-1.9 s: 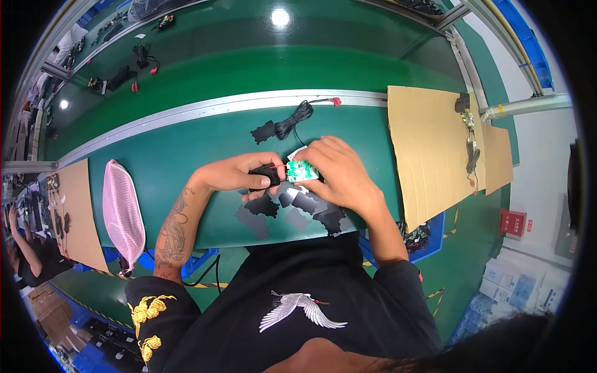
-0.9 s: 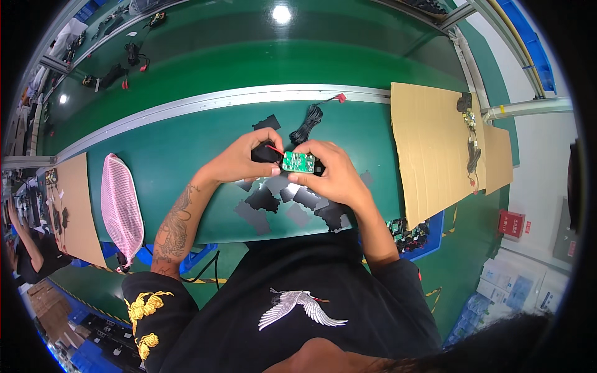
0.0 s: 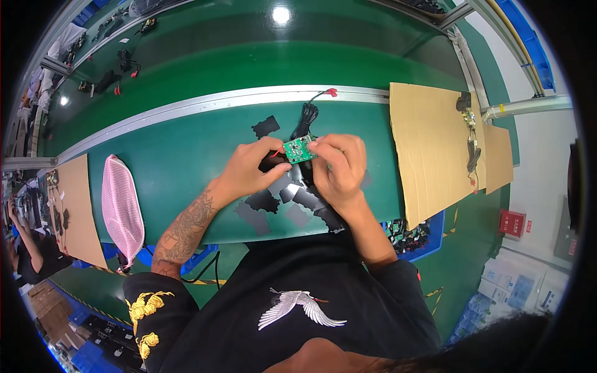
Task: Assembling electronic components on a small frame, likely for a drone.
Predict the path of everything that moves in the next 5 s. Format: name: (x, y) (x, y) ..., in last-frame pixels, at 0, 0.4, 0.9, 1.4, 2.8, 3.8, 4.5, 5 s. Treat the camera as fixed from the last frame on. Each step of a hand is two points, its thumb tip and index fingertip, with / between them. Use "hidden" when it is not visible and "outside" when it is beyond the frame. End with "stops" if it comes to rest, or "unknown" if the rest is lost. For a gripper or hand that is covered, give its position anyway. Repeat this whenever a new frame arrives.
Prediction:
circuit board with black housing and cable: (297, 150) (300, 144) (295, 137) (287, 126) stops
left hand: (286, 167)/(280, 148) (287, 176)/(284, 156) (283, 175)/(280, 151) (282, 170)/(276, 143) (272, 158)/(278, 125) (273, 161)/(272, 125) (281, 153)/(283, 131) (285, 152)/(284, 131)
right hand: (319, 146)/(315, 144) (324, 134)/(324, 132) (311, 143)/(316, 127) (284, 169)/(286, 142) (280, 163)/(284, 142) (282, 164)/(278, 143) (282, 157)/(286, 155) (284, 158)/(287, 157)

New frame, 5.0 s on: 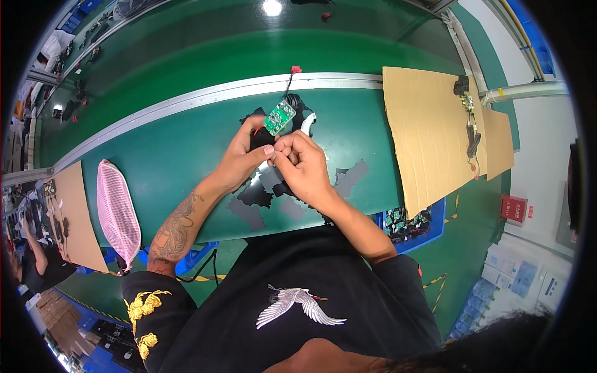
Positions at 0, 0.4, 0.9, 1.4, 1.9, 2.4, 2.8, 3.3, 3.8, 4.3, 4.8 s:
circuit board with black housing and cable: (278, 118) (278, 115) (279, 116) (280, 113) (283, 112) (277, 111) (277, 110) (274, 115) (271, 112) (277, 136) (264, 141)
left hand: (273, 147)/(272, 124) (273, 146)/(271, 127) (272, 142)/(270, 127) (278, 148)/(278, 134) (272, 142)/(271, 129) (270, 142)/(272, 133) (269, 142)/(270, 134) (262, 140)/(263, 130) (257, 136)/(263, 129) (259, 142)/(270, 138) (245, 133)/(253, 122)
right hand: (274, 152)/(277, 152) (272, 154)/(276, 152) (275, 151)/(280, 150) (280, 129)/(280, 123) (281, 123)/(282, 118) (276, 122)/(278, 118) (277, 121)/(276, 118) (275, 123)/(273, 125) (282, 127)/(288, 131) (288, 148)/(272, 122) (261, 149)/(261, 138)

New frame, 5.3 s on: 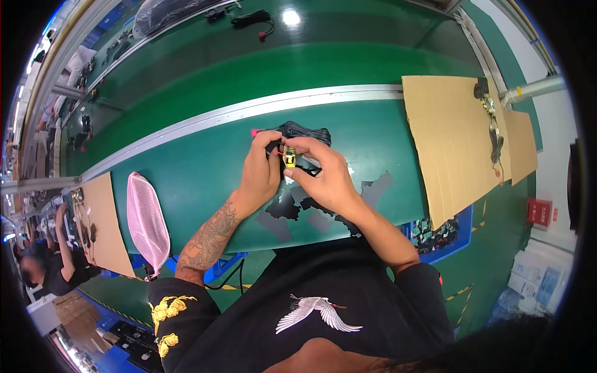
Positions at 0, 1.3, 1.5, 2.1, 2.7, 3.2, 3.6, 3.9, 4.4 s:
circuit board with black housing and cable: (289, 155) (288, 162) (288, 162) (285, 165) (285, 170) (282, 169) (280, 175) (281, 172) (284, 165)
left hand: (269, 149)/(275, 133) (282, 163)/(285, 141) (281, 162)/(286, 141) (279, 164)/(284, 142) (281, 163)/(282, 144) (276, 164)/(277, 148) (279, 162)/(274, 152) (279, 163)/(274, 151) (281, 165)/(279, 147)
right hand: (291, 170)/(290, 143) (287, 173)/(298, 152) (288, 172)/(290, 149) (287, 174)/(288, 161) (284, 179)/(287, 159) (282, 181)/(285, 163) (281, 186)/(282, 166) (286, 178)/(286, 164) (285, 175)/(295, 156)

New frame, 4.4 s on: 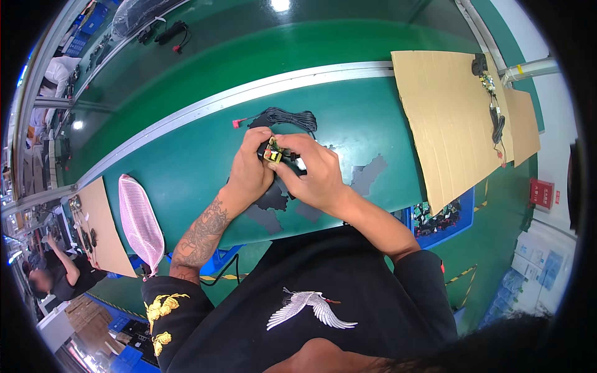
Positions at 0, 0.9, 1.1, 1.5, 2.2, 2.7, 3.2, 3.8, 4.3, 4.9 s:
left hand: (270, 153)/(266, 134) (272, 155)/(265, 135) (272, 154)/(265, 134) (274, 158)/(267, 132) (276, 171)/(265, 125) (276, 172)/(269, 128) (275, 174)/(268, 130) (274, 171)/(270, 129) (273, 163)/(267, 129) (269, 156)/(264, 128)
right hand: (274, 163)/(282, 143) (273, 166)/(269, 149) (272, 165)/(270, 151) (276, 162)/(273, 146) (278, 155)/(273, 139) (279, 157)/(274, 141) (278, 158)/(273, 141) (278, 156)/(273, 143) (280, 157)/(273, 142) (274, 159)/(267, 141)

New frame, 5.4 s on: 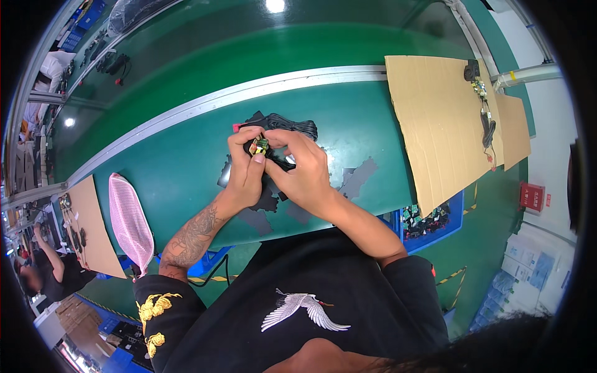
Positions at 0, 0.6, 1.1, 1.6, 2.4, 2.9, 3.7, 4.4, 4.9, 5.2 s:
circuit board with black housing and cable: (259, 146) (247, 143) (258, 64) (181, 26) (161, 24) stops
circuit board with black housing and cable: (479, 88) (479, 88) (479, 88) (479, 88) (474, 85) (487, 60) (425, 88) (528, 162) (533, 174) (528, 171)
large cardboard sheet: (438, 123) (438, 123) (438, 123) (438, 123) (438, 123) (438, 123) (438, 123) (369, 28) (404, 69) (438, 98)
circuit board with black housing and cable: hidden hidden hidden hidden hidden (421, 32) (421, 32) (430, 28) (465, 69) (489, 109)
left hand: (258, 154)/(254, 129) (250, 142)/(247, 129) (241, 51)/(237, 43) (178, 14)/(168, 23) (248, 117)/(251, 112) (282, 129)/(286, 123) (320, 147)/(327, 117) (322, 72)/(305, 54) (357, 134)/(364, 122) (404, 158)/(404, 140)
right hand: (264, 158)/(269, 133) (267, 166)/(261, 131) (276, 172)/(279, 156) (291, 193)/(291, 178) (473, 96)/(475, 97) (499, 68)/(498, 69) (444, 101)/(446, 102) (533, 181)/(535, 174) (534, 189)/(536, 184) (530, 182)/(531, 179)

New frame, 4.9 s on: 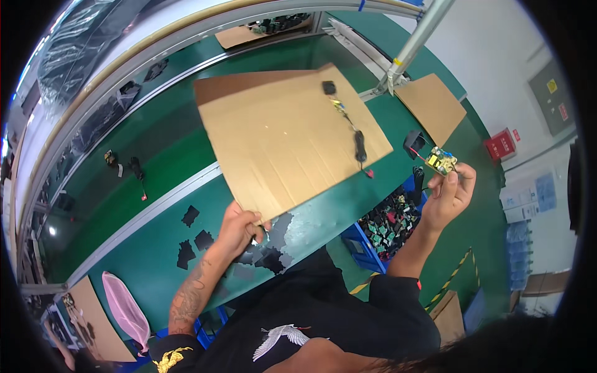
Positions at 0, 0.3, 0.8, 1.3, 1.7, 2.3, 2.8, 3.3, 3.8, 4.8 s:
circuit board with black housing and cable: (441, 161) (434, 162) (340, 220) (232, 211) (202, 204) (185, 197) (192, 197) (190, 198) (199, 200) (216, 215)
large cardboard sheet: (291, 135) (336, 141) (340, 145) stops
circuit board with black housing and cable: (339, 106) (389, 122) stops
left hand: (258, 213)/(264, 199) (313, 213)/(313, 196) (265, 212)/(281, 208) (228, 234)/(238, 217) (216, 223)/(215, 211) (199, 209)/(200, 205) (199, 217)/(210, 209) (194, 216)/(214, 206) (210, 214)/(223, 207) (223, 221)/(231, 216)
right hand: (453, 173)/(454, 166) (445, 170)/(447, 165) (353, 227)/(356, 216) (257, 194)/(252, 188) (215, 174)/(210, 175) (237, 257)/(230, 242) (218, 224)/(211, 220) (209, 220)/(200, 210) (218, 221)/(208, 207) (233, 203)/(204, 195)

